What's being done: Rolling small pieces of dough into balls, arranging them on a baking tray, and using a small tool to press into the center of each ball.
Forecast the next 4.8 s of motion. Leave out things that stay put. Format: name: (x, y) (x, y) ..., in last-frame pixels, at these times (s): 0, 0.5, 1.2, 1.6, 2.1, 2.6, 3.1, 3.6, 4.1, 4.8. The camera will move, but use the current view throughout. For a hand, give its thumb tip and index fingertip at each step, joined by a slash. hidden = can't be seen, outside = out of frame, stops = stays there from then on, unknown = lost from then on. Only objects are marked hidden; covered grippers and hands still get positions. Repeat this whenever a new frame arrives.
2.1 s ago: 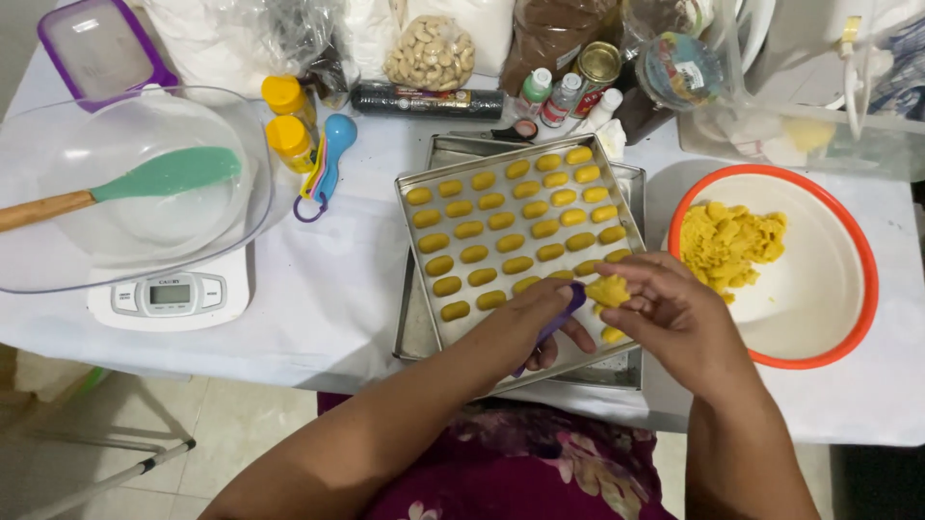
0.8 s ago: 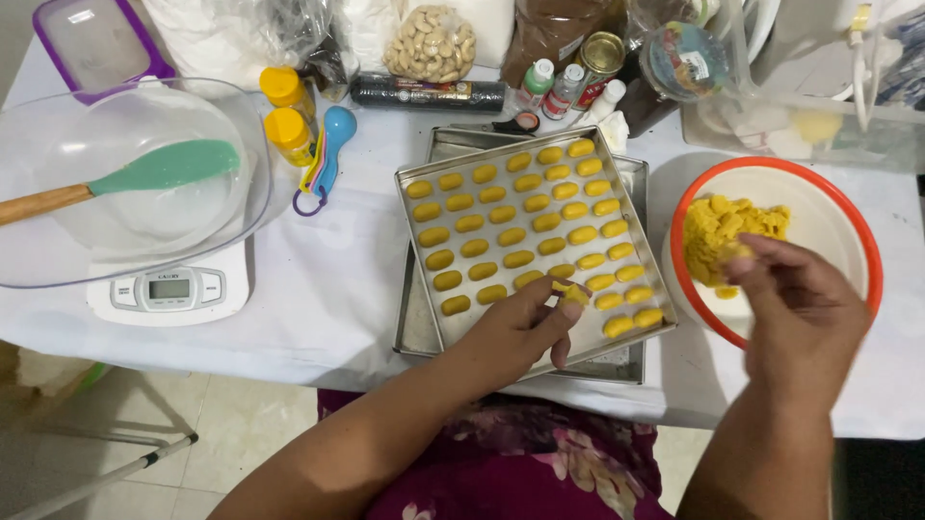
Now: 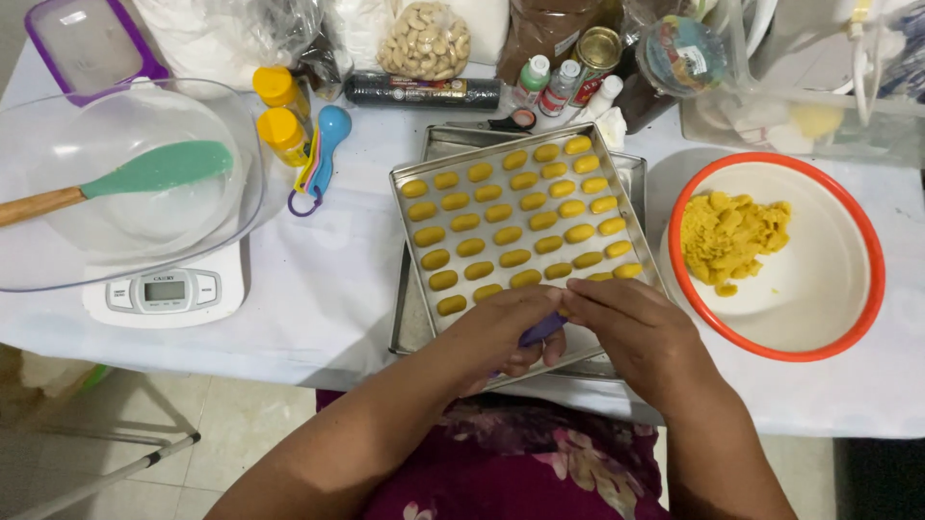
purple measuring spoon: (536, 334) (538, 326) (541, 316) (516, 277) (510, 278) (517, 285) (544, 311) (539, 317) stops
small yellow dough piece: (571, 306) (571, 305) (573, 291) (569, 312) (565, 334) stops
small yellow dough piece: hidden hidden hidden hidden hidden (791, 224) (683, 251) (566, 281) (564, 285) (562, 290)
left hand: (559, 295)/(581, 304) (562, 296)/(583, 302) (542, 271)/(567, 317) (516, 246)/(541, 254) (512, 236)/(542, 240) (523, 242)/(546, 264) (554, 269)/(575, 278) (553, 277)/(578, 275) (550, 278)/(575, 279) (547, 276)/(573, 288)
right hand: (579, 312)/(562, 301) (573, 309)/(571, 291) (573, 310)/(575, 275) (568, 326)/(554, 314) (709, 272)/(747, 253) (786, 230)/(785, 219) (566, 294)/(559, 274) (576, 290)/(570, 278) (568, 293)/(570, 273) (633, 271)/(623, 257)

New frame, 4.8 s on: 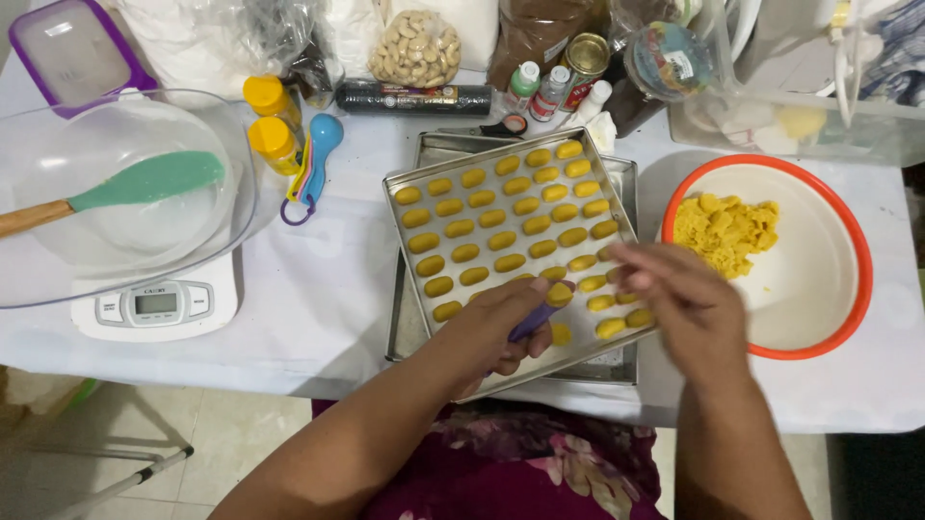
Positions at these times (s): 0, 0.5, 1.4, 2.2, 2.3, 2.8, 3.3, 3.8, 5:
purple measuring spoon: (532, 321) (531, 308) hidden (534, 315) (534, 322) (545, 313) (544, 312) (512, 264) (551, 282)
small yellow dough piece: (558, 293) (560, 277) hidden (572, 287) (571, 293) (568, 286) (577, 278) hidden (517, 351)
left hand: (543, 279)/(568, 291) (546, 269)/(566, 286) (558, 280)/(577, 279) (553, 279)/(578, 286) (558, 284)/(576, 284) (560, 275)/(579, 294) (556, 263)/(567, 300) (519, 217)/(534, 250) (561, 238)/(573, 270)
right hand: (627, 273)/(617, 259) (726, 244)/(723, 244) (573, 289)/(562, 288) (675, 266)/(671, 245) (600, 301)/(600, 278) (566, 302)/(569, 272) (570, 290)/(575, 257) (534, 352)/(518, 341) (776, 227)/(758, 202)

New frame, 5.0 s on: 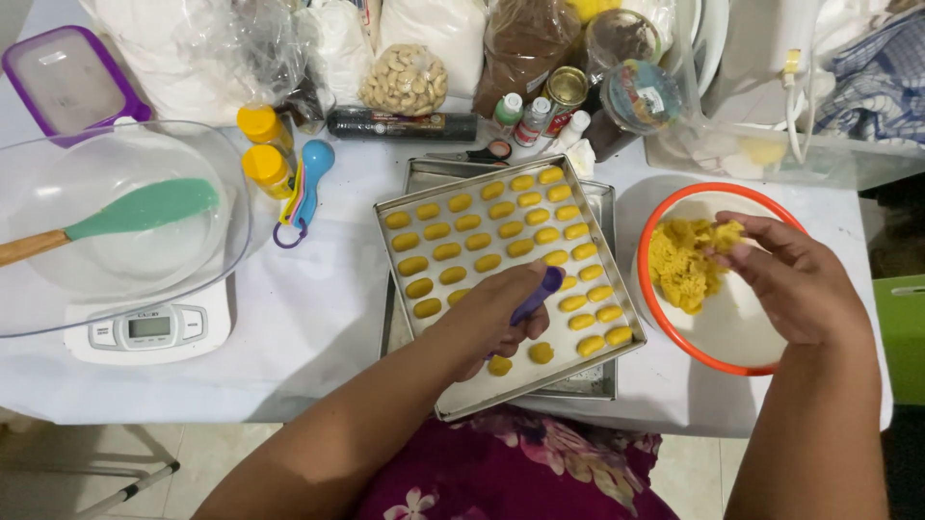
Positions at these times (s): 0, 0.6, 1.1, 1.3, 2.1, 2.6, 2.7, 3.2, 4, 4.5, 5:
purple measuring spoon: (532, 302) (535, 318) (535, 317) (535, 317) (535, 316) (545, 312) (541, 313) (529, 312) (501, 290) (518, 295) (537, 300)
small yellow dough piece: (727, 235) (656, 256) (590, 275) (557, 284) (559, 285) (560, 286) (560, 288) (561, 282) (514, 335) (514, 335) hidden
left hand: (541, 262)/(553, 290) (552, 277)/(566, 299) (554, 286)/(568, 297) (555, 283)/(571, 297) (545, 278)/(562, 294) (553, 281)/(570, 291) (550, 280)/(566, 297) (540, 271)/(550, 303) (509, 246)/(538, 266) (525, 256)/(533, 286) (546, 267)/(550, 298)
right hand: (740, 249)/(725, 224) (560, 298)/(551, 286) (564, 296)/(555, 284) (615, 283)/(616, 261) (559, 297)/(555, 281) (575, 284)/(573, 276) (583, 285)/(578, 265) (551, 300)/(558, 264) (687, 272)/(698, 248) (703, 277)/(697, 280) (666, 297)/(664, 248)

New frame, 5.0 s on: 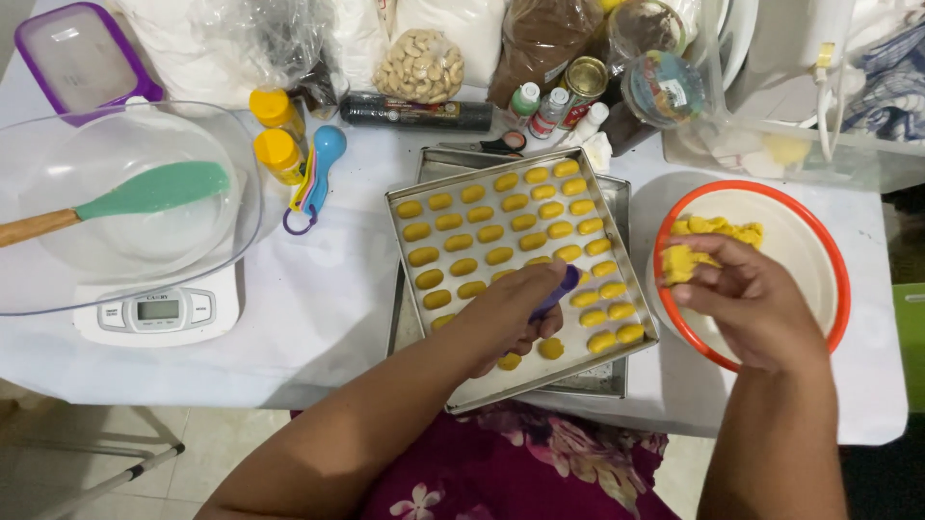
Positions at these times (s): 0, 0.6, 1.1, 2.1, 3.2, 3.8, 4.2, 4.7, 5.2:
purple measuring spoon: (549, 296) (545, 309) (545, 308) (546, 308) (534, 304) (494, 269) (509, 278) (508, 280) (513, 286)
small yellow dough piece: (682, 263) (616, 272) (556, 281) hidden (567, 272) (482, 345) stops
left hand: (559, 264)/(562, 294) (551, 279)/(571, 286) (563, 282)/(573, 289) (560, 275)/(575, 283) (544, 255)/(553, 295) (500, 215)/(513, 253) (513, 230)/(550, 252) (514, 234)/(550, 252) (519, 239)/(557, 262)
right hand: (679, 297)/(679, 247) (561, 288)/(556, 273) (568, 292)/(564, 282) (571, 288)/(573, 277) (560, 281)/(565, 252) (500, 338)/(491, 338) (690, 269)/(714, 232) (726, 233)/(732, 234) (734, 239)/(736, 219)

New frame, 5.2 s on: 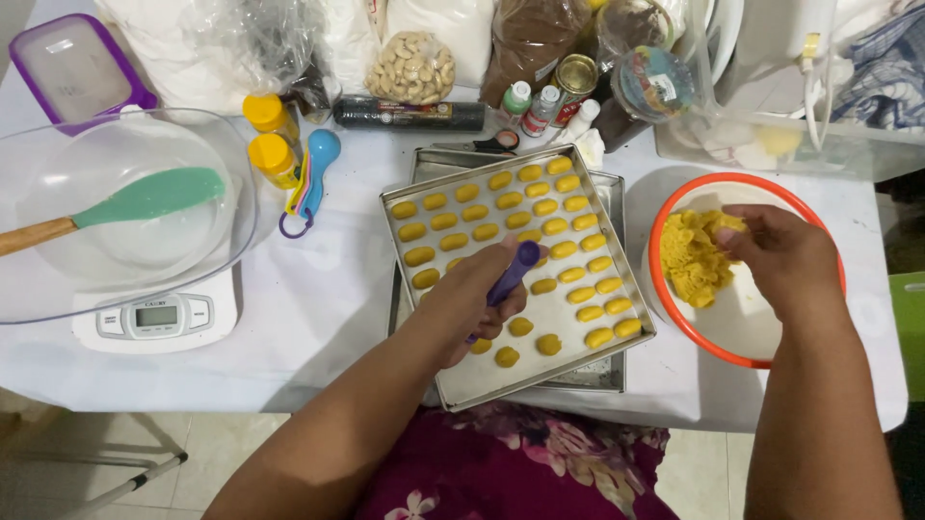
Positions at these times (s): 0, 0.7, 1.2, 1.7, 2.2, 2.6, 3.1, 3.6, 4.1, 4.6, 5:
purple measuring spoon: (506, 283) (536, 301) (523, 289) (507, 274) (531, 303) (529, 290) (534, 283) (541, 279) (539, 281) (535, 287) (541, 281)
small yellow dough piece: (727, 225) hidden hidden (544, 236) (554, 249) (562, 259) (558, 243) (557, 246) (556, 250) stops
left hand: (510, 236)/(550, 258) (552, 261)/(560, 283) (561, 255)/(574, 265) (529, 222)/(541, 258) (549, 265)/(569, 268) (548, 258)/(570, 259) (551, 232)/(571, 253) (542, 218)/(574, 262) (557, 243)/(576, 251) (554, 253)/(572, 254) (548, 255)/(557, 278)
right hand: (726, 231)/(728, 211) (558, 277)/(554, 260) (571, 263)/(562, 258) (759, 233)/(758, 212) (559, 274)/(560, 261) (591, 254)/(566, 224) (557, 245)/(558, 234) (555, 241)/(560, 234) (562, 249)/(558, 238) (561, 257)/(569, 245) (551, 259)/(552, 241)

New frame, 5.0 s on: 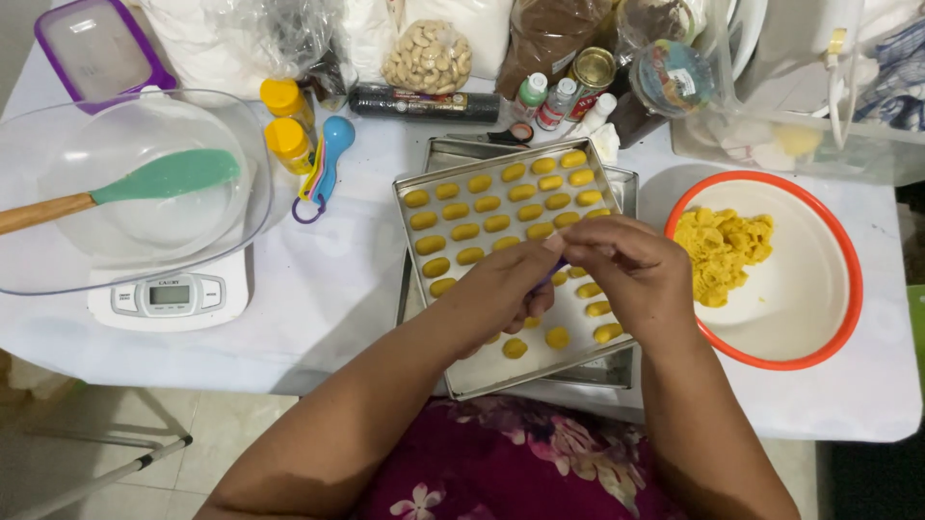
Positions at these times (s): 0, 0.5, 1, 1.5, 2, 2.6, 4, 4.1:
purple measuring spoon: (548, 273) (500, 237) (509, 248) (537, 253) (545, 282) (546, 302) (538, 298) (536, 301)
small yellow dough piece: (565, 247) (566, 252) (486, 358) stops
small yellow dough piece: hidden hidden hidden hidden (721, 233) (573, 274) (564, 272) hidden
left hand: (556, 247)/(564, 271) (514, 207)/(529, 217) (520, 216)/(539, 219) (546, 226)/(562, 239) (556, 255)/(569, 266) (557, 270)/(575, 274) (553, 253)/(568, 279) (550, 253)/(566, 281)
right hand: (559, 251)/(560, 233) (569, 263)/(569, 236) (639, 276)/(624, 267) (686, 255)/(687, 256) (715, 240)/(717, 223) (577, 279)/(569, 265) (582, 264)/(579, 242) (550, 283)/(561, 254)

